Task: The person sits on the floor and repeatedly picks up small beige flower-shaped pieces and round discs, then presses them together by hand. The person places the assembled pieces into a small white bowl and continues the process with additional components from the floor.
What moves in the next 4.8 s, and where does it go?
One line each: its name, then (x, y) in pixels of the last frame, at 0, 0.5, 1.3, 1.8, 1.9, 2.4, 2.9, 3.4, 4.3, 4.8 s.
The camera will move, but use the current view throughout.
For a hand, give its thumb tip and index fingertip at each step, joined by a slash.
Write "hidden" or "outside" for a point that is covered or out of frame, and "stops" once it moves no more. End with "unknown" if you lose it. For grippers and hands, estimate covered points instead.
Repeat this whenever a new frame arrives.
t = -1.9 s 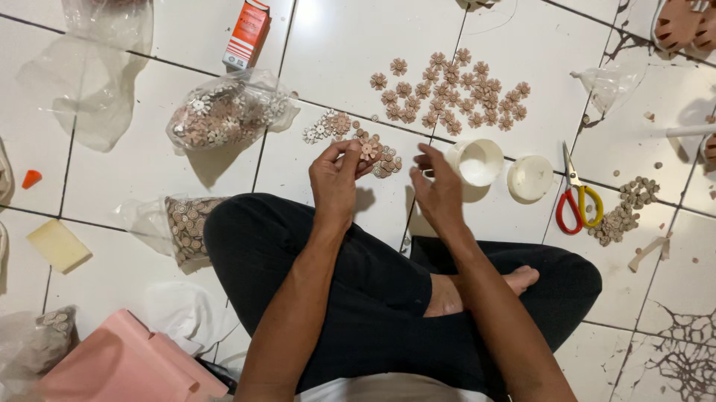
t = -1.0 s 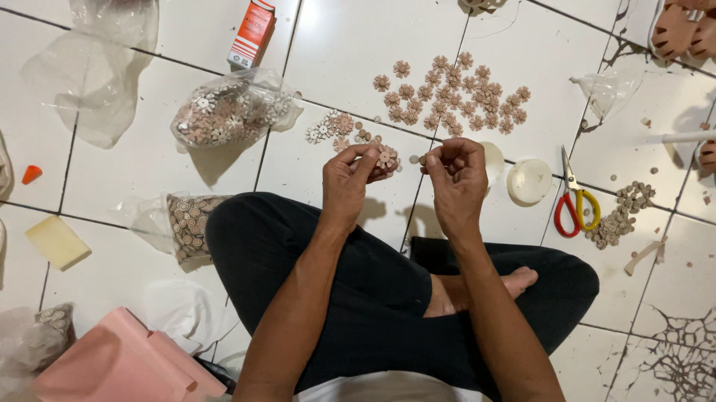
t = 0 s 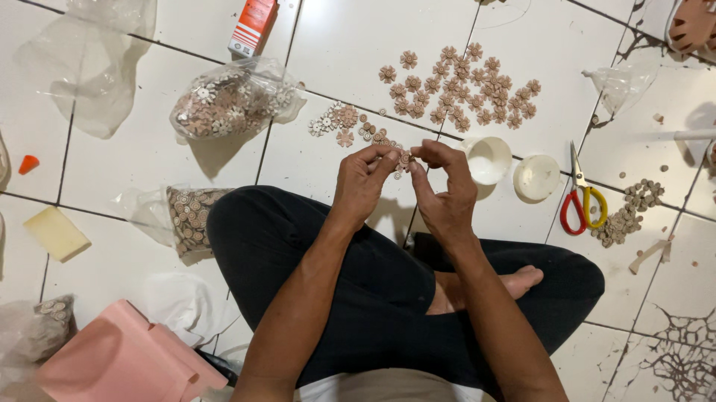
left hand: (397, 154)/(403, 154) (396, 155)/(403, 156) (395, 152)/(406, 158) (406, 170)/(406, 163) (405, 169)/(405, 162) (394, 157)/(407, 164) (400, 165)/(402, 161) (395, 158)/(404, 163) (392, 160)/(407, 171) (401, 164)/(409, 170)
right hand: (413, 165)/(429, 143) (411, 168)/(423, 143) (417, 162)/(436, 133) (428, 163)/(438, 143) (425, 167)/(435, 146) (408, 166)/(425, 143) (419, 166)/(427, 147) (416, 161)/(427, 141) (407, 165)/(428, 140) (424, 163)/(432, 142)

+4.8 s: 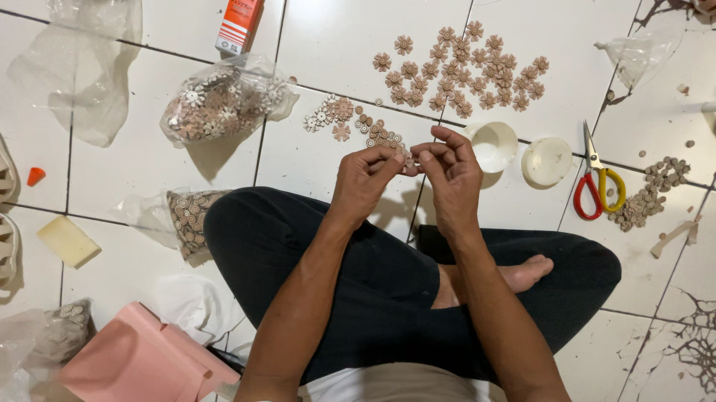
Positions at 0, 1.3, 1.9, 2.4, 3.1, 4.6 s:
beige flower-shaped piece: (408, 163) (479, 74) hidden hidden hidden hidden
beige flower-shaped piece: (341, 132) (341, 132) (341, 132) (342, 138) (371, 137) (390, 144)
left hand: (401, 156)/(410, 161) (376, 145)/(379, 172) (326, 131)/(314, 123) (326, 131)/(319, 123) (363, 139)/(369, 132) (384, 142)/(393, 137)
right hand: (425, 153)/(433, 131) (465, 65)/(475, 33) (395, 139)/(403, 120) (344, 134)/(346, 94) (458, 151)/(484, 127) (400, 166)/(394, 146)

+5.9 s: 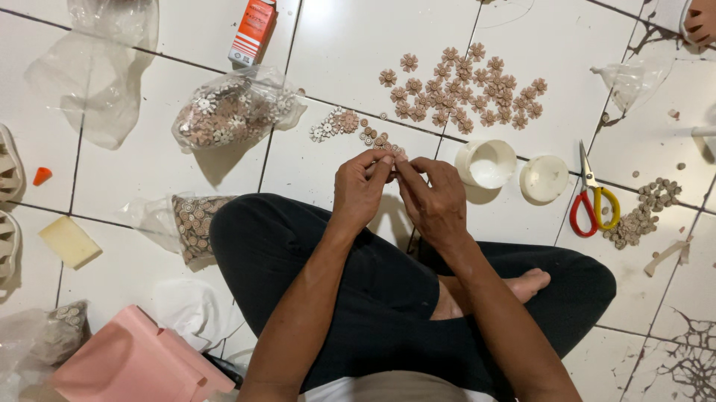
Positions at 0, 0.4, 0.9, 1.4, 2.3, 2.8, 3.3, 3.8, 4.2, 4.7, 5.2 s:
beige flower-shaped piece: (394, 160) (364, 138) (367, 139) (390, 150) (393, 155) (393, 157) (398, 165) (392, 157) (402, 163) (400, 166) (487, 102)
small round beige disc: hidden hidden hidden (405, 154) (394, 154) (392, 158) (396, 163) (392, 157) hidden hidden hidden
left hand: (390, 158)/(399, 155) (354, 143)/(362, 136) (357, 143)/(365, 137) (380, 149)/(390, 147) (388, 153)/(399, 149) (383, 151)/(399, 148) (395, 160)/(397, 153) (375, 147)/(397, 149) (394, 160)/(399, 153) (399, 168)/(390, 142) (384, 162)/(383, 151)
right hand: (401, 178)/(400, 158) (418, 162)/(432, 133) (384, 145)/(388, 118) (414, 154)/(432, 132) (401, 162)/(412, 136) (410, 170)/(417, 145) (426, 172)/(441, 145) (401, 161)/(424, 127) (423, 154)/(434, 133) (408, 156)/(421, 129) (482, 90)/(494, 56)

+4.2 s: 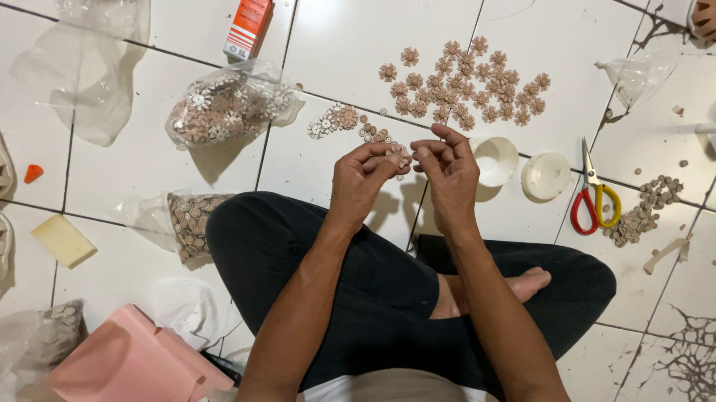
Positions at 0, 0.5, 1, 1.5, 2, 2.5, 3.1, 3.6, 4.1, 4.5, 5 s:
beige flower-shaped piece: (402, 161) (399, 163) (488, 99) hidden hidden hidden hidden hidden hidden hidden hidden
beige flower-shaped piece: hidden hidden hidden hidden hidden (369, 146) (375, 153) (378, 145) (382, 147) (389, 150) (397, 153)
left hand: (394, 157)/(399, 150) (399, 166)/(390, 139) (383, 159)/(382, 148) (340, 140)/(343, 145) (318, 140)/(332, 157) (362, 143)/(359, 133) (371, 149)/(372, 143) (369, 144)/(372, 139) (371, 143)/(378, 142) (377, 143)/(387, 145) (388, 148)/(397, 150)
right hand: (422, 151)/(434, 129) (408, 153)/(421, 126) (483, 86)/(496, 51) (396, 144)/(401, 113) (343, 122)/(344, 81) (373, 144)/(384, 106) (454, 160)/(474, 134) (455, 162)/(475, 162) (456, 168)/(478, 164) (464, 178)/(470, 168) (400, 171)/(402, 156)

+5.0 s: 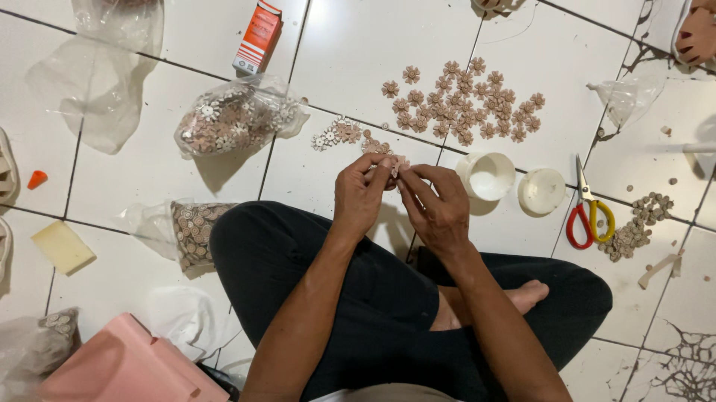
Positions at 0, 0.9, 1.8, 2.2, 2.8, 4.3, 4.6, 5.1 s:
small round beige disc: hidden hidden hidden hidden hidden (423, 176) (407, 169) (403, 168)
right hand: (401, 183)/(403, 168) (467, 177)/(476, 165) (426, 202)/(422, 185) (414, 192)/(404, 169) (472, 193)/(472, 177) (429, 179)/(447, 154) (414, 174)/(431, 150) (408, 177)/(425, 152)

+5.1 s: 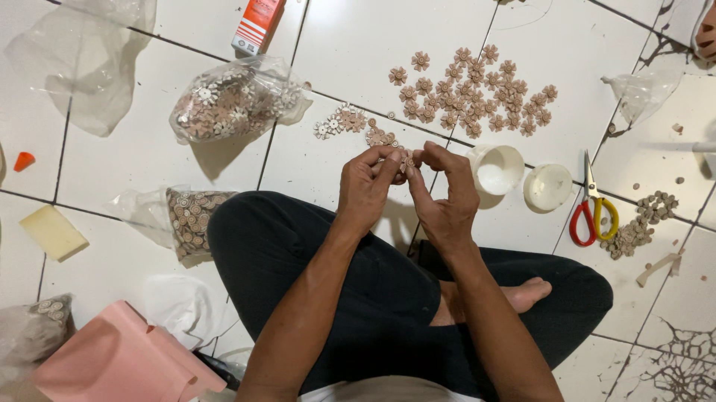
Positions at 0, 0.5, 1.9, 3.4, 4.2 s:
beige flower-shaped piece: (405, 161) (405, 161) (410, 167) (405, 165) (462, 61)
left hand: (399, 154)/(410, 156) (399, 155)/(410, 157) (405, 172)/(404, 163) (395, 168)/(397, 153) (394, 163)/(391, 144)
right hand: (412, 169)/(432, 144) (411, 169)/(426, 148) (414, 169)/(433, 138) (422, 157)/(434, 127) (456, 46)/(473, 0)

